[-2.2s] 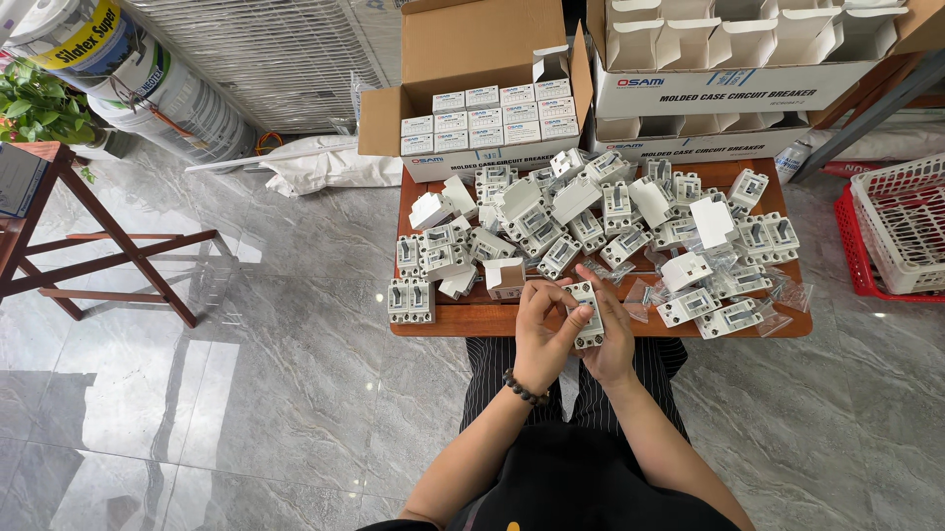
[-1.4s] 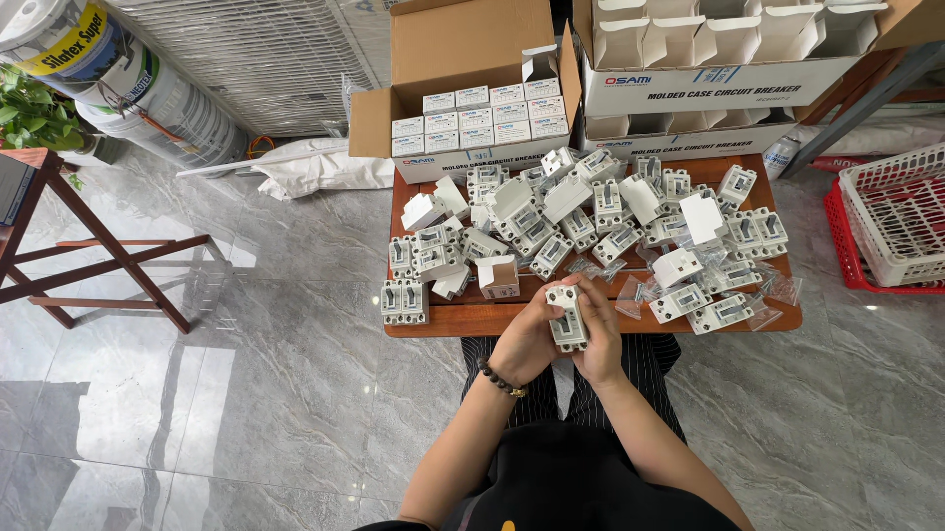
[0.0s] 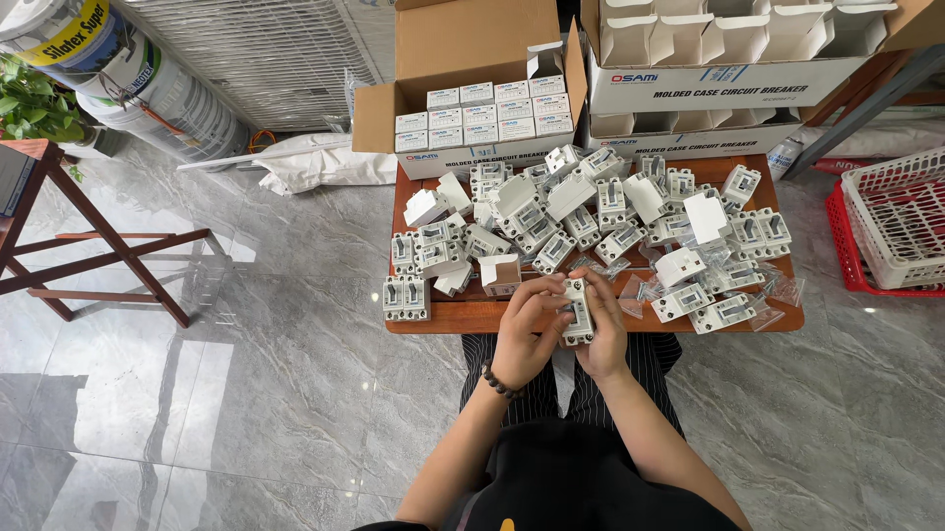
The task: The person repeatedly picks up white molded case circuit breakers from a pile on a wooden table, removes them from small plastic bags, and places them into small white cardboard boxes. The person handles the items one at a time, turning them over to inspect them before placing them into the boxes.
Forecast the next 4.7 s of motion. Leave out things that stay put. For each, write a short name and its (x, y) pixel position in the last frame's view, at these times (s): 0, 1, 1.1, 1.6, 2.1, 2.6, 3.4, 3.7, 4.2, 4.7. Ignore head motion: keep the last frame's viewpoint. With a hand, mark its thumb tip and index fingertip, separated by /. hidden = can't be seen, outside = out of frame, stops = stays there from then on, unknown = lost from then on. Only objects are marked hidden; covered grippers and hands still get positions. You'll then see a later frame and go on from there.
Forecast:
white circuit breaker: (576, 311) (578, 314) (578, 314) (580, 314) (573, 289) (560, 289) (493, 274) (473, 270) (511, 272) (488, 255)
left hand: (570, 311)/(569, 303) (582, 309)/(566, 313) (580, 304)/(567, 311) (552, 294)/(567, 274) (542, 303)/(536, 266) (522, 298)/(525, 280) (474, 285)/(471, 255) (450, 274)/(454, 247) (492, 255)/(506, 247) (489, 265)/(486, 240)
right hand: (596, 288)/(582, 275) (599, 290)/(584, 274) (599, 291)/(586, 275) (616, 280)/(584, 283) (602, 291)/(588, 269) (574, 313)/(607, 253) (543, 297)/(546, 277) (508, 284)/(505, 275) (511, 279)/(515, 253) (504, 284)/(507, 246)

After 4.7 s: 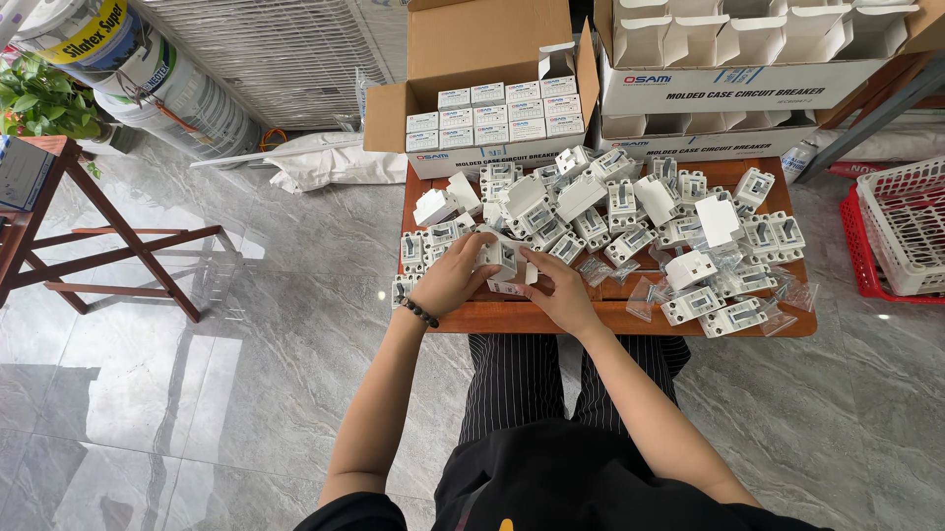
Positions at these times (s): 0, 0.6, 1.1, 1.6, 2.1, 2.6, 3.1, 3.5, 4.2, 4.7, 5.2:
white circuit breaker: (499, 258) (503, 270) (504, 274) (506, 277) (504, 274) (502, 274) (502, 271) (500, 268) (495, 269) (502, 275) (502, 275)
left hand: (499, 268)/(497, 243) (504, 283)/(508, 258) (508, 284)/(510, 267) (496, 288)/(510, 269) (497, 282)/(488, 273) (508, 286)/(488, 273) (511, 276)/(488, 273) (509, 277)/(486, 272) (507, 272)/(489, 273) (494, 283)/(494, 275) (573, 303)/(575, 276)
right hand: (515, 287)/(518, 249) (512, 290)/(518, 246) (513, 285)/(520, 245) (518, 284)/(520, 255) (517, 287)/(521, 276) (519, 290)/(526, 280) (521, 292)/(524, 266) (522, 293)/(522, 264) (517, 291)/(518, 272) (579, 279)/(594, 263) (590, 283)/(591, 283)

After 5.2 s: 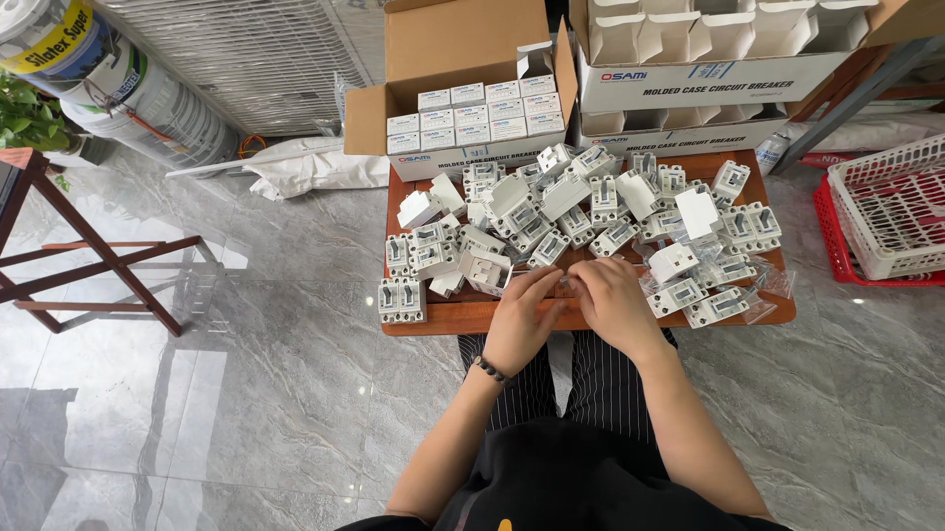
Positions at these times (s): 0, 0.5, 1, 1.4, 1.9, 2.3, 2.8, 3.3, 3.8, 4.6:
small clear bag of screws: (565, 280) (576, 277) (564, 292) (564, 289) (568, 300) (561, 302) (483, 272) (480, 275) hidden hidden
left hand: (556, 299)/(557, 272) (563, 289)/(560, 288) (567, 287)/(560, 274) (547, 276)/(554, 282) (559, 286)/(562, 277) (551, 290)/(556, 288) (478, 278)/(482, 272) (495, 284)/(490, 287) (493, 286)/(494, 283) (486, 292)/(485, 280)
right hand: (572, 278)/(574, 278) (597, 285)/(592, 269) (573, 298)/(577, 287) (581, 293)/(576, 286) (579, 310)/(579, 304) (568, 312)/(574, 302) (524, 293)/(531, 290) (502, 289)/(506, 276) (502, 290)/(505, 268) (515, 289)/(527, 247)

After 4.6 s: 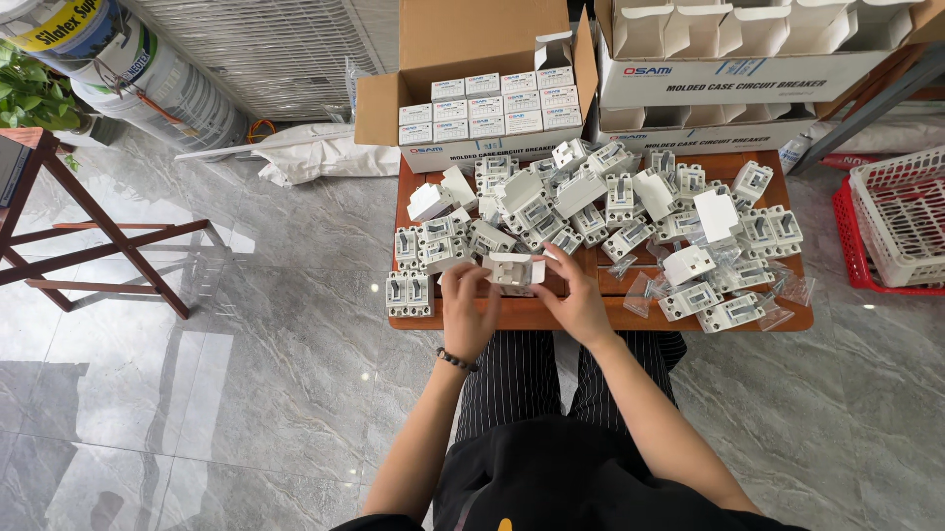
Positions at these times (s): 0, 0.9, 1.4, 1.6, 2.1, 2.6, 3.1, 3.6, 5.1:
small white cardboard box: (512, 273) (533, 275) (537, 277) (536, 277) (538, 277) (534, 278) (532, 281) (407, 80) (420, 99)
left hand: (500, 287)/(499, 275) (522, 279)/(510, 249) (523, 285)/(528, 278) (523, 284)/(530, 276) (524, 285)/(531, 278) (523, 294)/(533, 282) (525, 291)/(526, 282) (402, 101)/(400, 64) (548, 64)/(552, 59)
right hand: (530, 286)/(544, 244) (549, 281)/(540, 275) (559, 282)/(555, 268) (548, 282)/(545, 269) (547, 282)/(542, 275) (546, 291)/(541, 286) (536, 306)/(552, 284) (623, 375)/(623, 361) (637, 337)/(631, 332)

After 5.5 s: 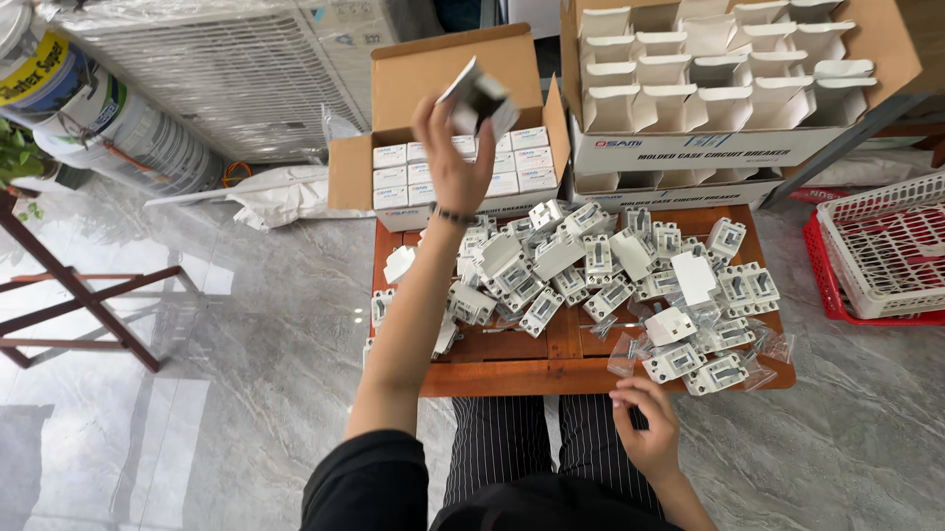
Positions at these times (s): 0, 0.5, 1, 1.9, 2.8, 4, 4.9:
small white cardboard box: (478, 100) (490, 349) (477, 353) (494, 350) (495, 341) stops
white circuit breaker: (540, 311) (540, 311) (540, 311) (548, 340) (558, 355) (551, 381) (546, 377)
left hand: (489, 128)/(459, 98) (488, 350)/(483, 328) (476, 351)/(473, 345) (501, 360)/(469, 344) (478, 370)/(442, 337) (521, 373)/(543, 364) (516, 371)/(540, 356)
right hand: (617, 401)/(612, 395) (509, 375)/(521, 344) (520, 348)/(524, 333) (541, 351)/(568, 326) (550, 380)/(572, 335) (578, 362)/(542, 352) (585, 347)/(562, 373)

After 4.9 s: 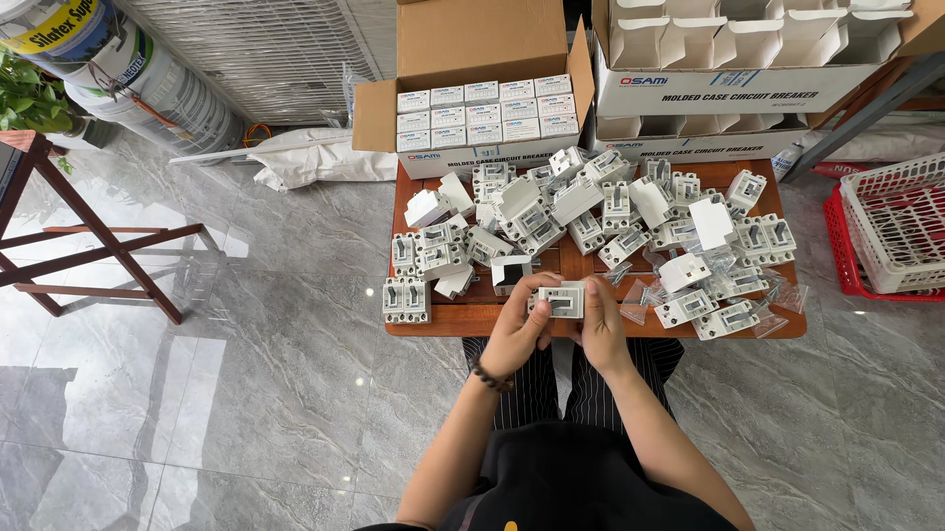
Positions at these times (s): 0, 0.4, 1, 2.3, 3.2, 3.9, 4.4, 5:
left hand: (531, 293)/(555, 282) (554, 308)/(550, 294) (559, 303)/(536, 290) (492, 290)/(519, 264) (548, 332)/(535, 281) (555, 330)/(537, 295) (551, 320)/(541, 278) (548, 311)/(536, 273)
right hand: (599, 278)/(574, 304) (586, 281)/(565, 311) (583, 277)/(566, 309) (569, 305)/(569, 292) (588, 301)/(566, 297) (568, 316)/(565, 287) (596, 300)/(562, 292) (605, 305)/(604, 272)

